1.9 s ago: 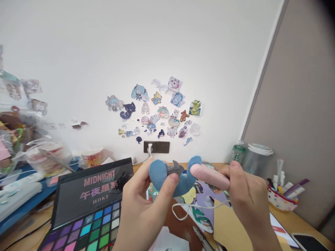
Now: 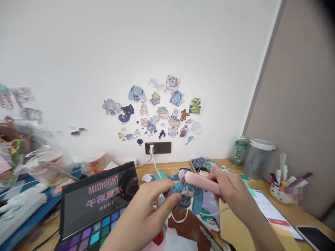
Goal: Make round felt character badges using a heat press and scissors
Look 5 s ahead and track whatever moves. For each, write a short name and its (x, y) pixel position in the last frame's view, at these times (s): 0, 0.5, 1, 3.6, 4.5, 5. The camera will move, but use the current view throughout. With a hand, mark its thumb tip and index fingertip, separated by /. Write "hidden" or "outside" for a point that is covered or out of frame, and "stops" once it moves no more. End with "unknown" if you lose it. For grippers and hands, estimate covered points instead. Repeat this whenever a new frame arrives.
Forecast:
blue-haired felt character: (186, 192) (191, 190) (195, 186) (163, 190) (171, 193) (181, 211)
pink mini flat iron: (204, 183) (206, 182) (205, 187) (184, 185) (196, 183) (200, 179)
left hand: (178, 193)/(178, 200) (183, 189)/(182, 176) (192, 190)/(189, 175) unknown
right hand: (213, 165)/(211, 192) (216, 164)/(210, 184) (226, 173)/(213, 179) (213, 164)/(201, 188) (220, 169)/(203, 174) unknown

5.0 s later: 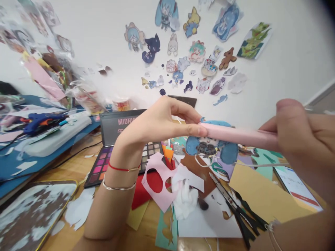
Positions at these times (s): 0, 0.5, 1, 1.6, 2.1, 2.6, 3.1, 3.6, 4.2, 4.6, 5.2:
blue-haired felt character: (211, 139) (209, 111) (212, 95) (222, 105) (225, 107) (215, 121) (213, 125) (219, 124) (239, 117) (220, 126) (223, 122)
pink mini flat iron: (249, 114) (256, 112) (263, 111) (250, 117) (251, 119) (239, 128) (229, 137) (236, 132) (251, 128) (234, 135) (236, 139)
left hand: (207, 131)/(201, 130) (219, 106)/(213, 104) (230, 109)/(211, 133) (240, 123)/(217, 135) (239, 87)/(219, 116) (203, 97)/(199, 105) (202, 100)/(196, 116) (210, 89)/(210, 100) (236, 107)/(217, 107) (222, 107)/(209, 115) (220, 102)/(212, 118)

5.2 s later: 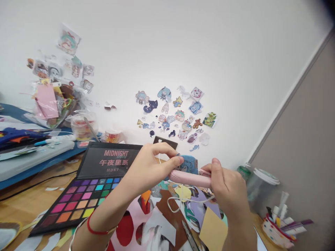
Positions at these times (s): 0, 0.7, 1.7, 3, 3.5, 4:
blue-haired felt character: (185, 167) (162, 162) (145, 162) (140, 172) (139, 173) (142, 173)
pink mini flat iron: (194, 179) (211, 178) (209, 184) (174, 204) (173, 198) (174, 192)
left hand: (182, 158)/(179, 165) (165, 138)/(164, 147) (170, 144)/(156, 160) (145, 134)/(145, 159) stops
right hand: (213, 160)/(198, 173) (229, 163)/(210, 172) (227, 167)/(206, 170) (202, 183)/(185, 181) (202, 180)/(186, 180) (202, 176)/(187, 179)

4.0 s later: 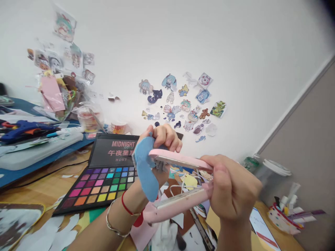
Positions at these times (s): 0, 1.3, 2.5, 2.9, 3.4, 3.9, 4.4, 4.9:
blue-haired felt character: (152, 163) (170, 147) (180, 141) (181, 141) (183, 139) (182, 129) (186, 129) (189, 129)
pink mini flat iron: (186, 183) (198, 169) (207, 163) (210, 164) (209, 163) (200, 168) (202, 157) (204, 156)
left hand: (155, 123)/(156, 148) (150, 117)/(157, 133) (186, 152)/(180, 152) (190, 153)/(176, 160) (183, 136)/(182, 136) (176, 130)/(170, 131) (181, 135)/(174, 139) (180, 128)/(177, 138)
right hand: (218, 167)/(200, 170) (227, 153)/(212, 166) (231, 149)/(215, 163) (233, 151)/(218, 166) (228, 152)/(218, 166) (217, 151)/(206, 167) (225, 147)/(207, 161) (227, 146)/(209, 162)

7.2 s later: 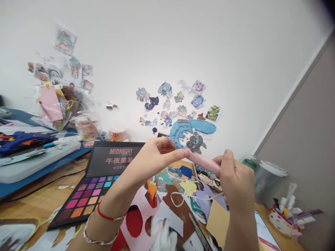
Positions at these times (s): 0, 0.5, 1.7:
blue-haired felt character: (191, 138) (187, 137) (179, 135)
pink mini flat iron: (204, 162) (204, 163) (222, 152)
left hand: (190, 151)/(186, 152) (189, 150)/(185, 154) (170, 131)/(174, 137)
right hand: (225, 151)/(209, 166) (226, 152)/(209, 166) (243, 147)/(216, 161)

